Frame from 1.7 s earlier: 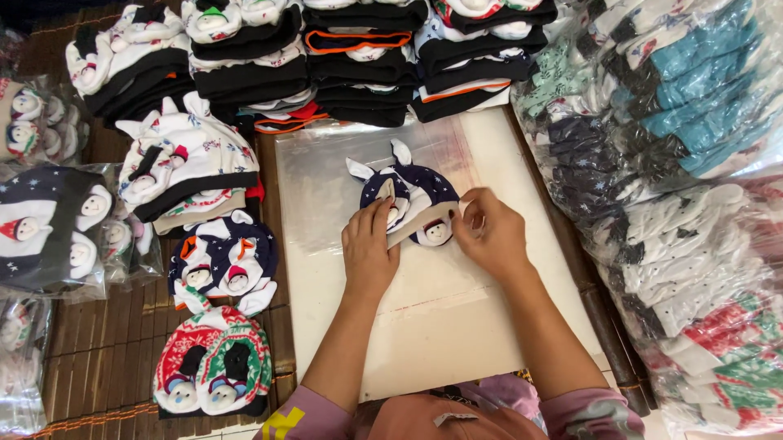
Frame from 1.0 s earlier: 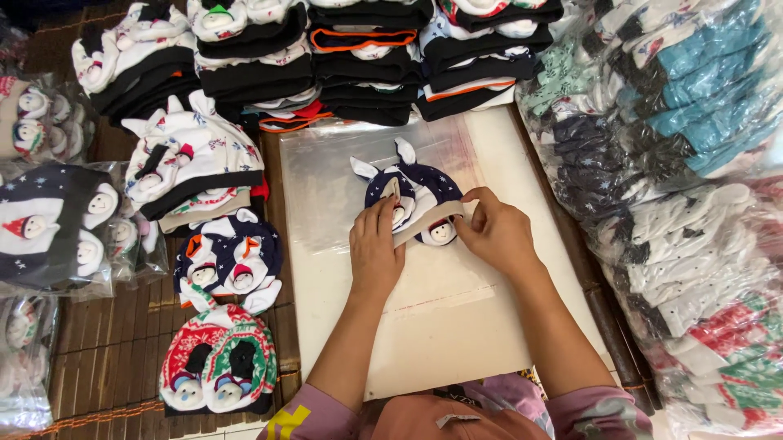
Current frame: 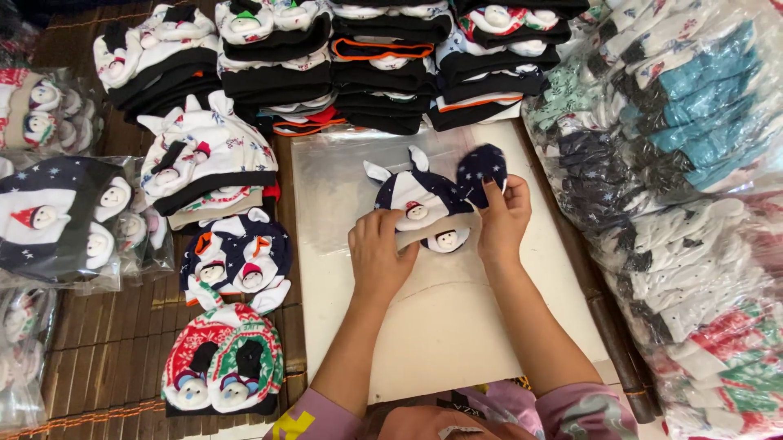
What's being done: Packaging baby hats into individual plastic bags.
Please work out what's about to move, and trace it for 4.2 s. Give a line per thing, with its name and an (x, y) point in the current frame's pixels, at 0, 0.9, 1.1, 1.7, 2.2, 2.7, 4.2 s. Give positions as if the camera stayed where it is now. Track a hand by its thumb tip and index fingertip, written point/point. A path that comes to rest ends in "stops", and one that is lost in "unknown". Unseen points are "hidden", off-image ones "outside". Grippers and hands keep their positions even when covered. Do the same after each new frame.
navy baby bootie with snowman face: (481, 175) (408, 246) (405, 247) (402, 248) (403, 250) (409, 251) (407, 255)
left hand: (417, 241)/(405, 212) (396, 220)/(392, 211) (399, 219)/(392, 218) (401, 223)/(398, 219) (403, 236)/(400, 230) (395, 245)/(401, 234) (380, 225)/(361, 212)
right hand: (486, 177)/(494, 180) (405, 256)/(403, 227) (406, 256)/(401, 233) (402, 260)/(401, 241) (394, 260)/(405, 247) (479, 204)/(474, 192) (463, 246)/(463, 210)

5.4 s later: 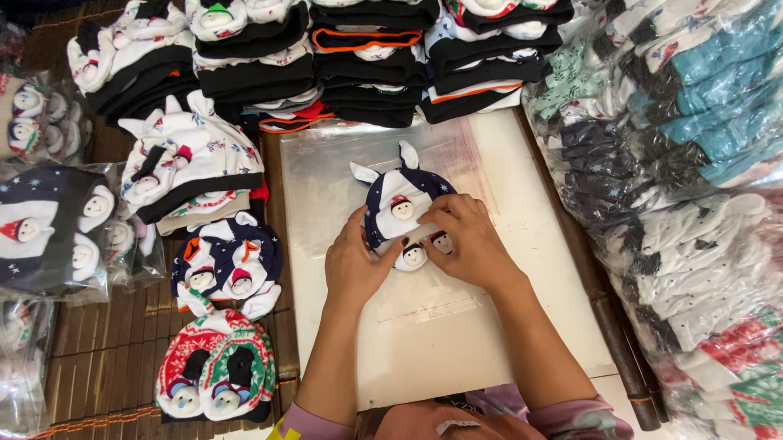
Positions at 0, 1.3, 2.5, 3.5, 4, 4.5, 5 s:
navy baby bootie with snowman face: (410, 255) (409, 255) (398, 239) (396, 245) (390, 248) (391, 249) hidden
navy baby bootie with snowman face: (440, 243) (445, 240) (434, 232) (426, 241) (422, 245) stops
left hand: (404, 245)/(367, 209) (370, 268)/(369, 237) (374, 246)/(363, 208) (371, 253)/(377, 227) (364, 254)/(372, 231) (364, 254)/(372, 233) (408, 250)/(417, 235)
right hand: (427, 243)/(422, 225) (477, 228)/(469, 212) (463, 230)/(461, 218) (412, 233)/(405, 211) (427, 226)/(427, 219) (428, 231)/(433, 229) (429, 237)/(434, 233)

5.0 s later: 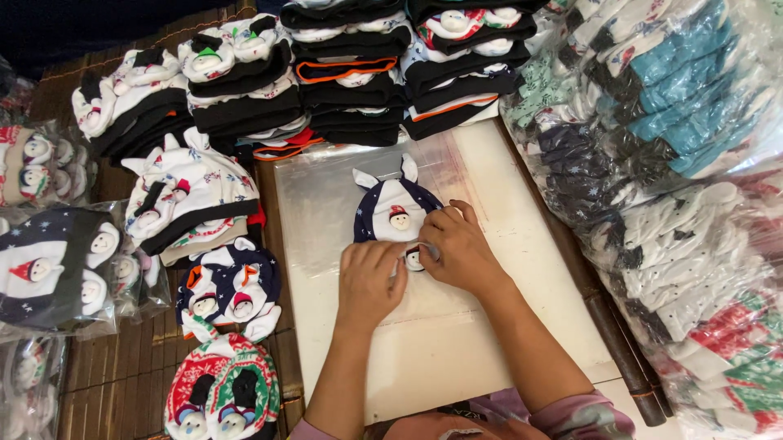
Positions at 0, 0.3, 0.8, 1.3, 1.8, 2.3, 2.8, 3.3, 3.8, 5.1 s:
navy baby bootie with snowman face: (415, 259) (417, 258) (418, 259) (418, 259) (418, 259) (418, 259) (418, 259) (419, 257) (428, 250) (430, 256)
left hand: (401, 262)/(408, 246) (419, 260)/(416, 245) (420, 259)/(416, 247) (428, 263)/(414, 249) (429, 270)/(414, 226) (381, 250)/(378, 213) (387, 246)/(362, 239) (375, 244)/(361, 234) (375, 243)/(355, 229) (393, 257)/(359, 221)
right hand: (422, 248)/(425, 244) (423, 244)/(423, 240) (407, 205)/(404, 197) (417, 193)/(414, 187) (391, 171)/(391, 169) (379, 211)/(380, 178) (393, 226)/(399, 192) (449, 261)/(455, 220) (452, 245)/(462, 206) (450, 214)/(464, 222)

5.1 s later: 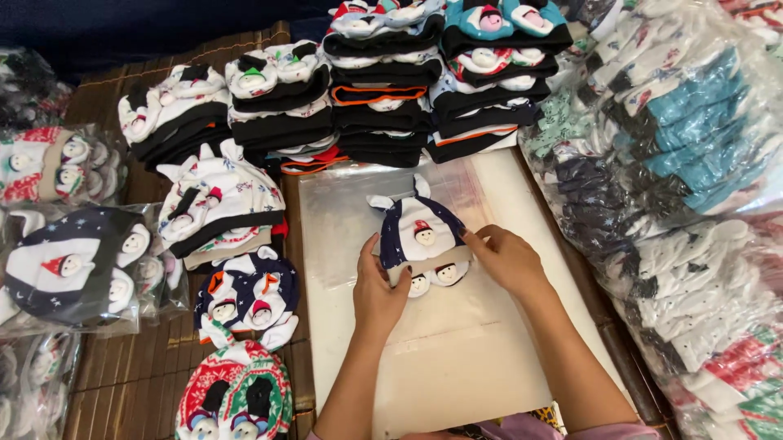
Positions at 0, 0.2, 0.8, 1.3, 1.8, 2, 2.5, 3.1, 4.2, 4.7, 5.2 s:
navy and white baby hat with ears: (422, 236) (422, 238) (424, 242) (483, 234) (489, 233) (492, 231) (438, 306) (477, 346) (457, 314) (449, 291) (470, 293)
navy baby bootie with snowman face: (416, 285) (421, 290) (430, 295) (486, 282) (486, 282) (487, 281) hidden hidden hidden hidden (475, 357)
clear plastic bag: (428, 273) (428, 273) (428, 273) (428, 273) (451, 269) (453, 263) (429, 254) (426, 263) (430, 261) (428, 247) (465, 239)
left hand: (408, 274)/(376, 238) (410, 277)/(378, 241) (425, 283)/(392, 244) (439, 351)/(436, 299) (422, 318)/(428, 312) (416, 296)/(423, 284) (421, 299)/(410, 260) (409, 290)/(411, 278) (440, 314)/(451, 304) (488, 336)/(504, 328) (477, 335)/(465, 282)
right hand: (466, 235)/(477, 244) (443, 247)/(466, 245) (427, 317)/(425, 271) (491, 264)/(497, 254) (499, 258)/(502, 253) (499, 261)/(501, 254) (474, 346)/(471, 326) (517, 372)/(510, 354) (482, 350)/(484, 331) (488, 333)/(479, 319) (502, 317)/(476, 303)

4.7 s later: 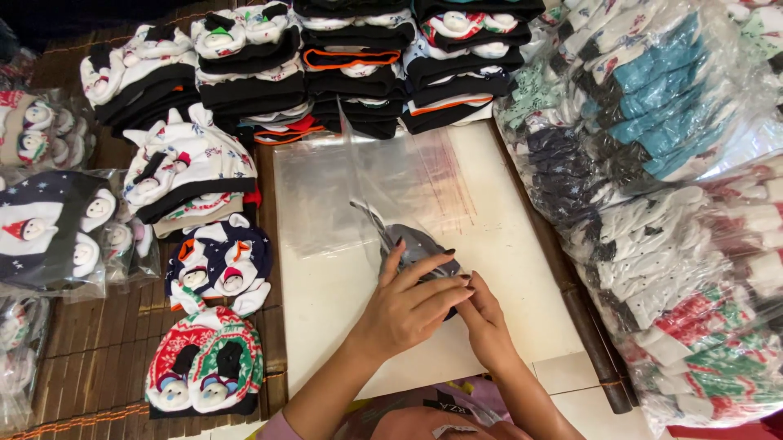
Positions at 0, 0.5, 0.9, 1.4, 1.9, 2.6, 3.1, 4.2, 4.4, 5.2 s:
navy and white baby hat with ears: (418, 257) (436, 256) (432, 255) (430, 247) (409, 245) (395, 251) (398, 252) (391, 252) (391, 252) (401, 253)
navy baby bootie with snowman face: hidden (440, 318) (428, 311) (431, 299) (413, 298) (389, 297) (394, 302) (382, 300) (382, 299) (389, 300)
clear plastic bag: (391, 208) (427, 201) (437, 205) (423, 215) (409, 227) (395, 269) (401, 272) (392, 270) (392, 270) (401, 267)
left hand: (452, 297)/(467, 288) (439, 293)/(430, 243) (415, 276)/(409, 242) (392, 279)/(399, 261) (395, 289)/(387, 292) (362, 317)/(332, 272) (389, 311)/(375, 277) (367, 314)/(344, 275) (365, 311)/(345, 275) (372, 310)/(359, 281)
right hand: (456, 297)/(448, 285) (469, 281)/(444, 268) (465, 287)/(444, 269) (440, 288)/(448, 264) (419, 280)/(425, 256) (435, 317)/(436, 299) (435, 265)/(431, 237) (442, 291)/(440, 236) (438, 286)/(432, 245) (449, 286)/(449, 257)

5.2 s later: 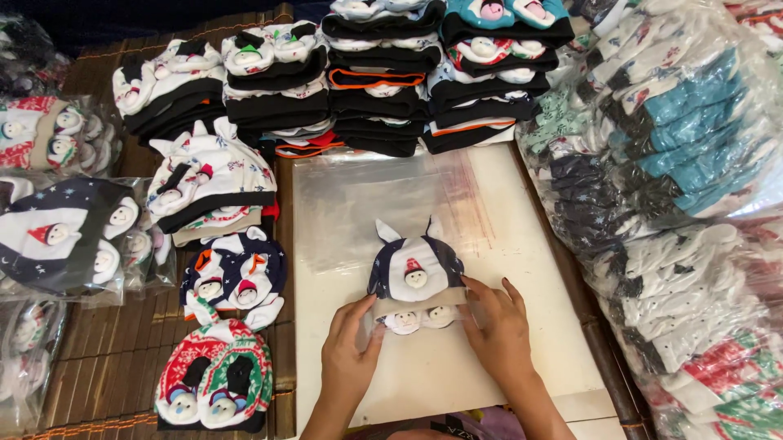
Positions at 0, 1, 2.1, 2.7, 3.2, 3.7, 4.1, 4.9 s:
navy and white baby hat with ears: (416, 273) (418, 262) (422, 246) (421, 245) (420, 240) (428, 247) (428, 247) (420, 242)
navy baby bootie with snowman face: (403, 320) (411, 308) (412, 289) stops
navy baby bootie with snowman face: (438, 315) (448, 295) (448, 285) (448, 285) (448, 285) (448, 285) (448, 285) (445, 276)
clear plastic bag: (416, 287) (421, 275) (422, 268) (421, 266) (422, 260) (432, 268) (428, 262) (423, 252)
left hand: (385, 330)/(372, 299) (377, 316)/(377, 282) (383, 313)/(394, 280) (422, 268)/(413, 227) (421, 264)/(413, 227) (438, 344)/(437, 309) (445, 326)/(450, 295) (451, 331)/(455, 298)
right hand: (465, 309)/(466, 279) (477, 287)/(469, 257) (503, 327)/(496, 281) (416, 260)/(432, 223) (420, 256)/(433, 221) (466, 379)/(465, 371) (417, 360)/(423, 320) (423, 359)/(424, 320)

